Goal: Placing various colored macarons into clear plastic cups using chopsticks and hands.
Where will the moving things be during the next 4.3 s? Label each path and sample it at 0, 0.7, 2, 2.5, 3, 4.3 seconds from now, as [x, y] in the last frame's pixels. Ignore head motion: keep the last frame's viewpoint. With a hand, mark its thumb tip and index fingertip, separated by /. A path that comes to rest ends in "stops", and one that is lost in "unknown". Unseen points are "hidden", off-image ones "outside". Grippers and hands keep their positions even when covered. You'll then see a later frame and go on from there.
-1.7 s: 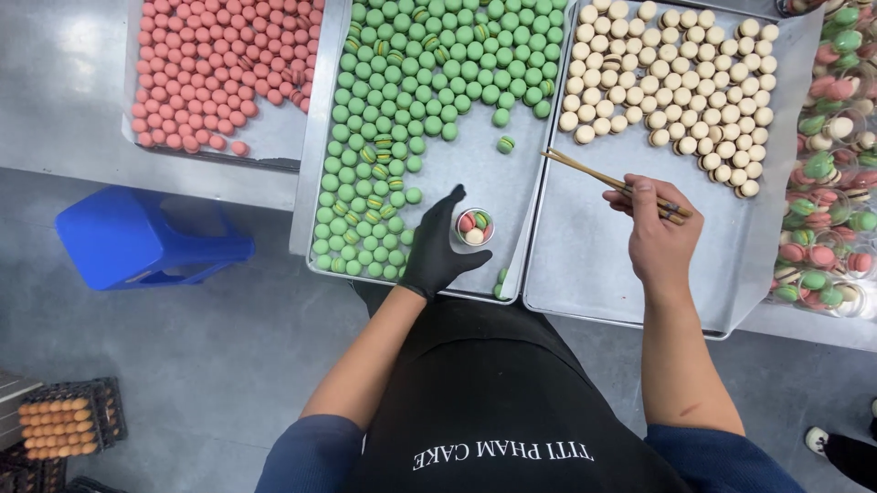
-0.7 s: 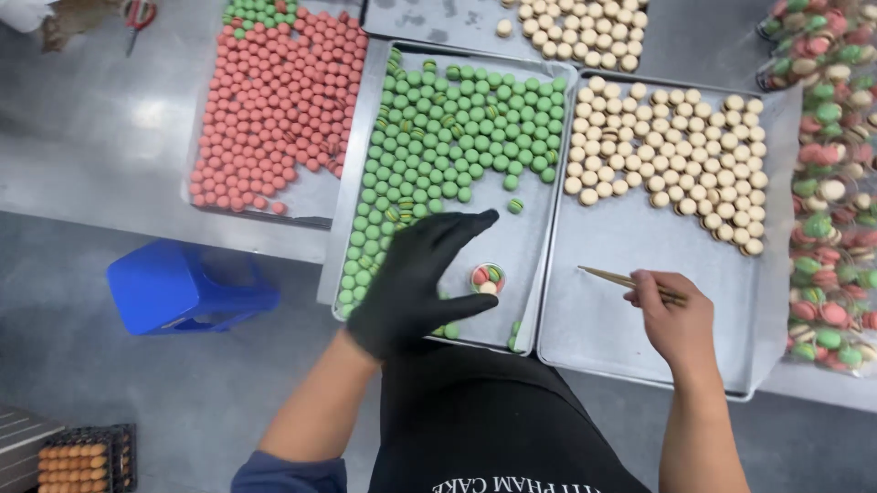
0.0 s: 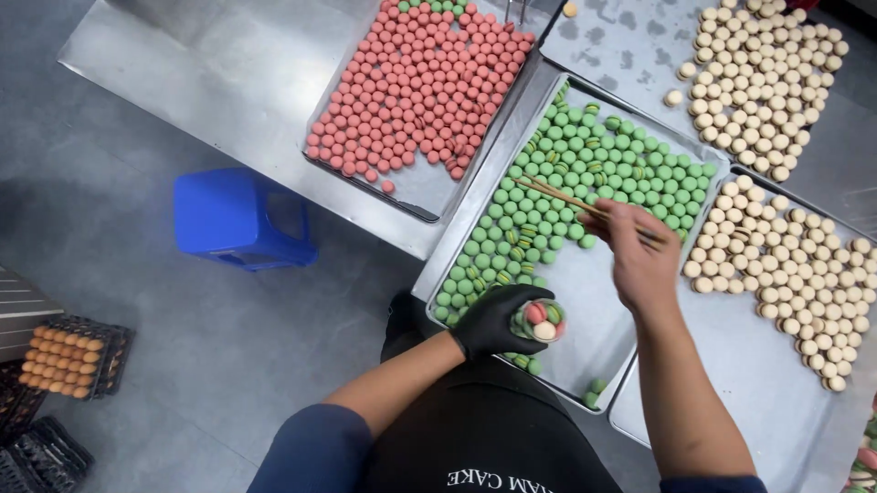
wooden chopsticks: [589, 210] [500, 157] [604, 362] [694, 433] [795, 451] [812, 449]
clear plastic cup: [540, 320] [346, 285] [497, 294] [566, 336] [594, 341] [598, 336]
pink macaron: hidden [486, 167] [503, 304] [569, 338] [600, 346] [604, 339]
left hand: [543, 345]/[549, 298] [364, 297]/[348, 265] [492, 313]/[497, 266] [564, 361]/[575, 313] [586, 371]/[595, 309] [600, 341]/[597, 326]
right hand: [620, 206]/[599, 204] [508, 143]/[503, 155] [646, 368]/[615, 357] [719, 446]/[693, 433] [847, 469]/[805, 456] [865, 463]/[831, 456]

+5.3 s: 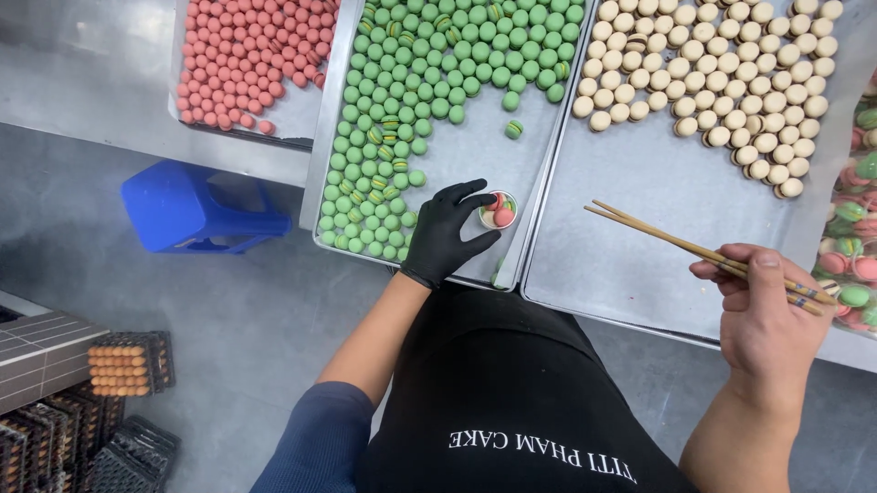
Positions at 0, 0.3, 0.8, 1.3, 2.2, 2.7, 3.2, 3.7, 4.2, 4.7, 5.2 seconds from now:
wooden chopsticks: [710, 256] [701, 246] [694, 239] [689, 187] [679, 156] [671, 141] [669, 187] [652, 208] [634, 220] [633, 219] [634, 232]
pink macaron: [503, 216] [502, 217] [497, 218] [483, 211] [488, 219] [499, 214] [499, 204] stops
left hand: [495, 237]/[491, 199] [496, 233]/[499, 204] [503, 236]/[492, 183] [489, 227]/[483, 171] [496, 231]/[493, 184] [509, 232]/[493, 180] [413, 179]/[395, 162] [373, 187]/[366, 163] [418, 165]/[409, 137] [438, 165]/[432, 139] [507, 127]/[514, 100]
right hand: [765, 257]/[730, 260] [757, 246]/[720, 251] [750, 236]/[721, 239] [701, 193]/[693, 192] [694, 159]/[682, 158] [696, 149]/[683, 147] [693, 191]/[679, 191] [687, 211]/[670, 210] [680, 225]/[660, 227] [680, 221]/[661, 223] [678, 235]/[660, 236]

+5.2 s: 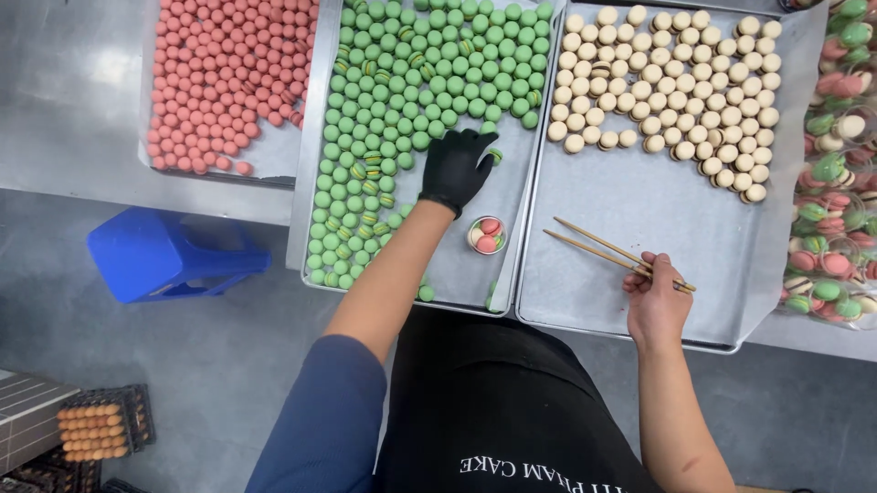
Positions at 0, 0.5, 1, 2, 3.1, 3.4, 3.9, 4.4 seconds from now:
wooden chopsticks: [619, 255] [629, 277] [621, 264] stops
green macaron: hidden hidden [486, 235] [486, 238] [487, 232] [489, 233] [488, 228] [468, 232]
left hand: [489, 160]/[493, 134] [519, 135]/[523, 121] [487, 253]/[487, 220] [484, 250]/[493, 229] [483, 244]/[484, 229] [485, 244]/[485, 231] [512, 260]/[489, 206] [490, 255]/[476, 216]
right hand: [663, 256]/[645, 258] [673, 281]/[656, 282] [668, 264]/[648, 267] stops

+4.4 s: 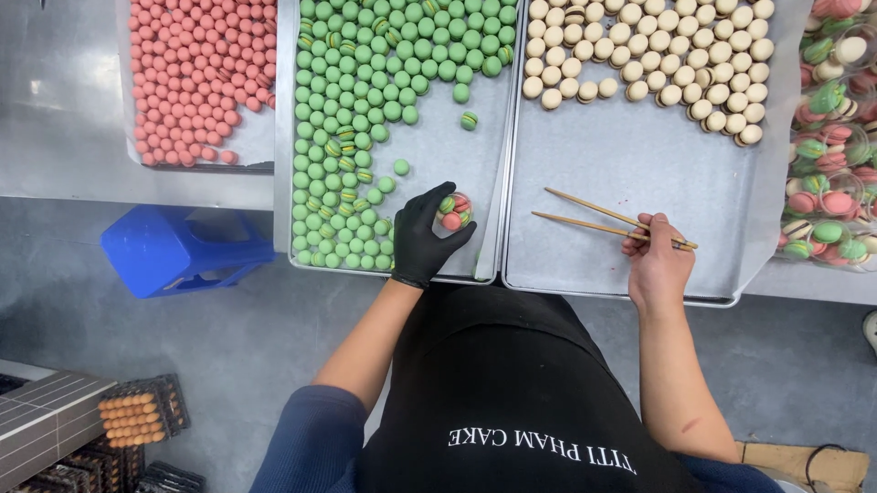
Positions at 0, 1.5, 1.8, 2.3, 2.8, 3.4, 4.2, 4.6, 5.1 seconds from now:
wooden chopsticks: [614, 220] hidden hidden hidden hidden outside [730, 172] [804, 57] [814, 52]
clear plastic cup: [454, 212] [577, 278] [726, 326] outside outside outside stops
clear plastic cup: hidden hidden hidden hidden outside outside [534, 247] [524, 231] [517, 229]
pink macaron: [452, 220] [572, 285] [717, 331] outside outside outside stops
green macaron: [447, 204] [586, 268] [741, 317] outside outside outside stops
left hand: [471, 225]/[452, 187] [604, 310]/[624, 257] [764, 379]/[798, 319] [832, 358]/[864, 308] [779, 327]/[789, 288] [782, 320]/[790, 278] [581, 266]/[569, 211] [576, 239]/[560, 176] [572, 235]/[552, 176]
right hand: [661, 217]/[642, 223] [653, 328]/[664, 314] [718, 348]/[783, 324] outside outside outside [701, 158]/[697, 170] [813, 40]/[793, 54] [827, 31]/[799, 45]

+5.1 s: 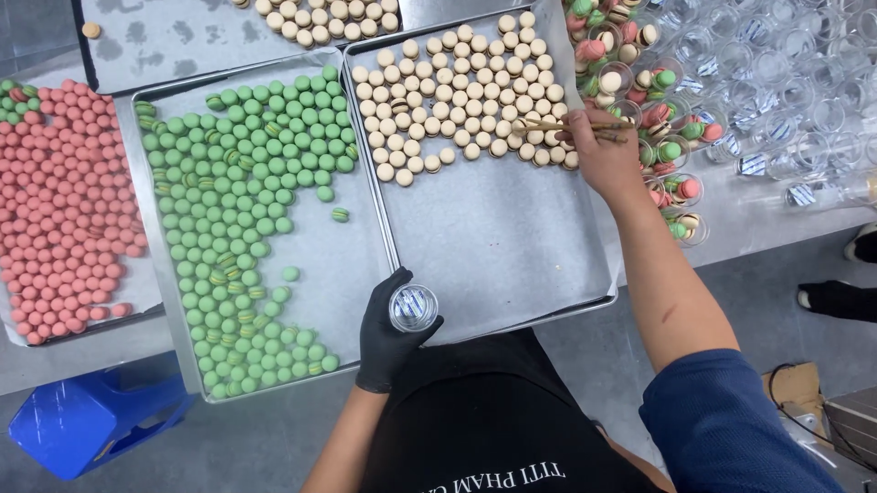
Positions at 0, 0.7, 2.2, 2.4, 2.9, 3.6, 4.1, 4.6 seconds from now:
wooden chopsticks: [573, 127] [573, 229] [525, 285] [502, 295] [501, 245] [393, 227] [391, 240] [379, 262]
clear plastic cup: [414, 307] [425, 304] [448, 284] [457, 285] [399, 311] [344, 327] [343, 324] [348, 313]
cream macaron: [518, 127] [499, 212] [432, 295] [416, 300] [377, 328] [282, 353] [274, 351] [279, 346]
green macaron: [340, 214] [340, 214] [340, 214] [340, 214] [340, 214] [354, 239] [352, 236] [335, 255]
left hand: [441, 320]/[406, 273] [448, 320]/[418, 273] [447, 314]/[415, 262] [447, 314]/[416, 264] [399, 333]/[337, 310] [302, 364]/[254, 333] [293, 365]/[250, 328] [296, 356]/[256, 322]
right hand: [573, 113]/[563, 122] [571, 219]/[561, 224] [532, 267]/[513, 276] [491, 288]/[479, 297] [504, 227]/[498, 253] [392, 211]/[391, 223] [390, 230]/[390, 235] [383, 249]/[381, 253]

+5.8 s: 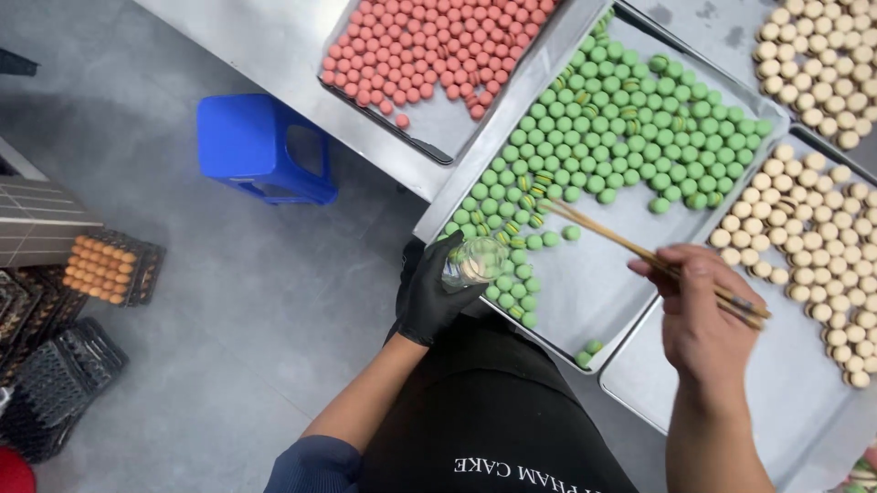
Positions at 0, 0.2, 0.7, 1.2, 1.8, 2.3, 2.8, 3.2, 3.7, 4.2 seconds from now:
wooden chopsticks: [658, 263] [495, 165] [436, 133] [466, 140] [475, 139] [479, 148] [475, 135] [486, 124] [484, 117] [488, 115]
clear plastic cup: [474, 263] [441, 248] [359, 212] [370, 196] [371, 191] stops
cream macaron: [470, 270] [437, 254] [357, 218] [367, 202] [366, 198] stops
green macaron: hidden hidden [360, 219] [369, 204] [369, 201] stops
pink macaron: [401, 120] [401, 120] [412, 128] [421, 141] [453, 137] [453, 124] [449, 118] stops
left hand: [486, 287]/[462, 237] [449, 271]/[423, 222] [371, 230]/[343, 189] [379, 213]/[355, 175] [380, 209]/[359, 170] stops
right hand: [702, 261]/[670, 260] [510, 160]/[495, 164] [430, 124]/[438, 131] [475, 129]/[468, 136] [475, 131]/[475, 140] [484, 139]/[484, 148] [480, 126]/[482, 135] [491, 114]/[491, 123] [485, 105]/[487, 113] [489, 103]/[489, 113]

